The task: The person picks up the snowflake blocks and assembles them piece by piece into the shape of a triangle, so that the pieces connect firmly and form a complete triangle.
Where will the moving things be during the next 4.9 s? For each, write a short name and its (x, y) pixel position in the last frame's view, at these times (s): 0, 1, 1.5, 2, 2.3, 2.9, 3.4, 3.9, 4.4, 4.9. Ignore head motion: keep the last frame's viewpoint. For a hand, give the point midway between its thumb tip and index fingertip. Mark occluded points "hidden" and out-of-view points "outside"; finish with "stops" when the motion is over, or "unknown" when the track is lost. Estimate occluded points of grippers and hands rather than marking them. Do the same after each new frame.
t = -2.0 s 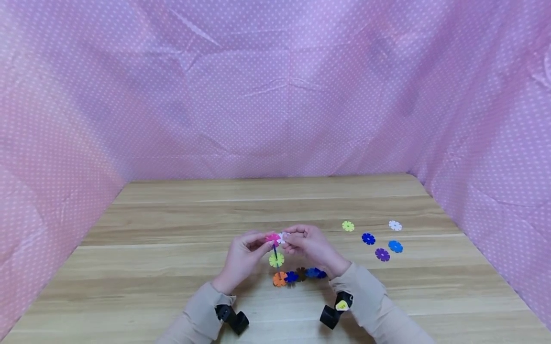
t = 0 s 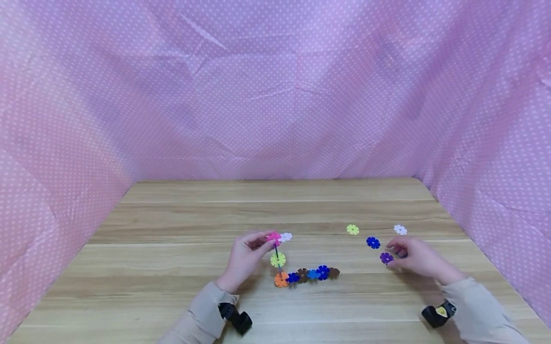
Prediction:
purple snowflake block: (387, 258) (387, 257) (358, 257) (317, 238) (302, 235) (304, 234) (304, 236) (303, 238) stops
right hand: (388, 261) (382, 265) (357, 267) (316, 244) (300, 237) (300, 236) (300, 236) (300, 241) (301, 245) (300, 246)

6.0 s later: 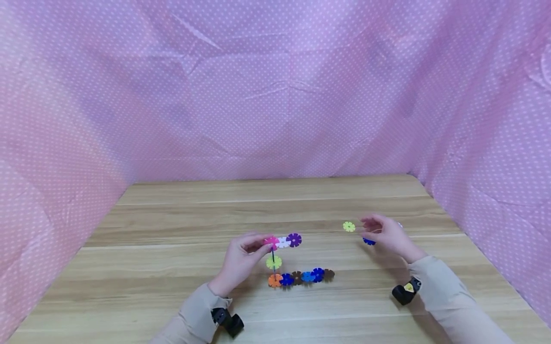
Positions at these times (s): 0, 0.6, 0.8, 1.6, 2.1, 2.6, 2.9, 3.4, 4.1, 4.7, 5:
multicolored snowflake block assembly: (288, 280) (287, 279) (287, 279) (288, 280) (287, 281) (288, 279) (288, 277) (288, 279) (288, 283) (275, 280) (284, 266)
dark blue snowflake block: (369, 241) (368, 237) (368, 238) (359, 242) (320, 240) (310, 239) (309, 241) (311, 244) (308, 243) (305, 250) (305, 243)
right hand: (362, 229) (365, 240) (365, 241) (356, 245) (319, 241) (309, 237) (307, 240) (307, 244) (304, 244) (302, 251) (304, 242)

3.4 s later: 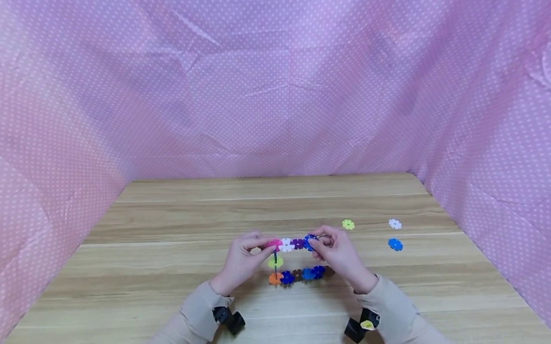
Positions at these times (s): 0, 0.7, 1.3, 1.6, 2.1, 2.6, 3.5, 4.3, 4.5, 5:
multicolored snowflake block assembly: (288, 277) (288, 281) (275, 278) (284, 265) (282, 258) (283, 254) (283, 258) stops
purple snowflake block: (298, 244) (297, 244) (296, 247) (294, 242) (288, 239) (288, 243) (287, 239) (288, 241) stops
dark blue snowflake block: (311, 243) (308, 242) (305, 248) (305, 241) (301, 239) (300, 241) (302, 236) (300, 239) (300, 240) (298, 244)
right hand: (307, 243) (304, 243) (302, 249) (304, 241) (299, 239) (297, 241) (299, 235) (297, 239) (297, 241) (294, 244)

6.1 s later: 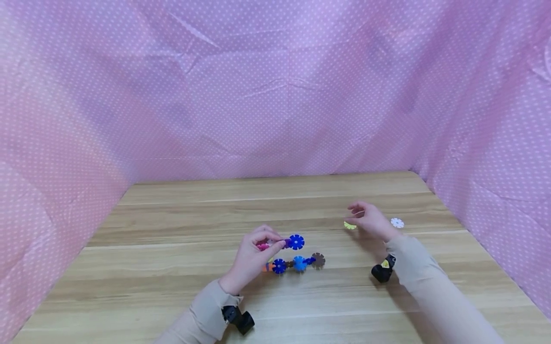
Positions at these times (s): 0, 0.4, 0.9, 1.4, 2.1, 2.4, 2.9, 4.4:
yellow snowflake block: (350, 225) (348, 223) (349, 225) (331, 231) (314, 239) (310, 238) (309, 240) (302, 239)
right hand: (347, 216) (345, 224) (345, 230) (332, 234) (313, 242) (309, 240) (309, 243) (342, 237)

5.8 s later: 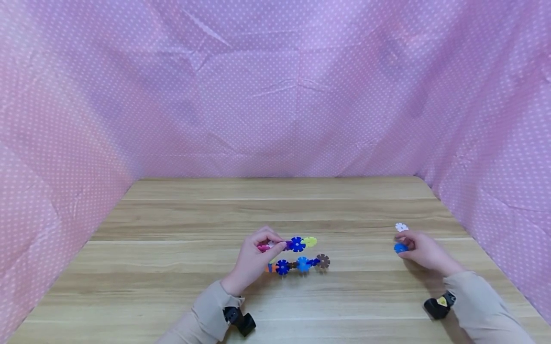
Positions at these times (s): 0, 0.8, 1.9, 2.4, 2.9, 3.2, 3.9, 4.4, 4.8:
light blue snowflake block: (400, 248) (369, 240) (329, 240) (327, 243) (325, 245) (324, 249) stops
right hand: (398, 250) (369, 241) (326, 242) (324, 245) (321, 248) (319, 251) stops

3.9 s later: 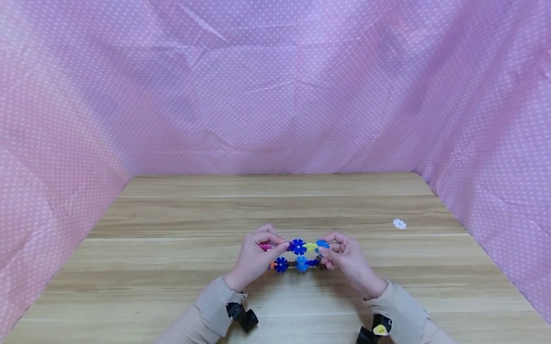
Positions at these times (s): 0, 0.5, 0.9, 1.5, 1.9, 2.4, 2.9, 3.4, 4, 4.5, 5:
multicolored snowflake block assembly: (281, 265) (281, 264) (280, 265) (281, 266) (278, 262) (286, 252) (280, 264) (288, 276) (292, 271) (296, 265) (308, 272)
purple snowflake block: (290, 247) (289, 247) (288, 248) (290, 252) (288, 242) (282, 245) (275, 238) (267, 239) (261, 235) (261, 235) (277, 247)
dark blue snowflake block: (299, 247) (298, 246) (296, 248) (297, 251) (297, 241) (292, 244) (287, 235) (279, 233) (270, 228) (268, 227) (278, 235)
yellow snowflake block: (311, 247) (310, 246) (308, 248) (309, 248) (308, 239) (304, 239) (298, 229) (288, 226) (277, 219) (272, 217) (280, 224)
light blue snowflake block: (322, 247) (322, 245) (320, 247) (319, 247) (319, 237) (313, 236) (308, 226) (299, 219) (284, 209) (278, 207) (285, 214)
white snowflake block: (399, 224) (399, 224) (399, 224) (399, 224) (399, 224) (399, 224) (399, 224) (399, 224) (395, 227) (364, 226) (325, 228)
left hand: (287, 247) (286, 247) (285, 249) (287, 252) (286, 243) (299, 248) (293, 237) (284, 232) (272, 223) (269, 219) (277, 226)
right hand: (317, 249) (317, 248) (316, 250) (314, 248) (315, 237) (310, 236) (356, 214) (402, 217) (395, 225) (357, 228) (319, 229)

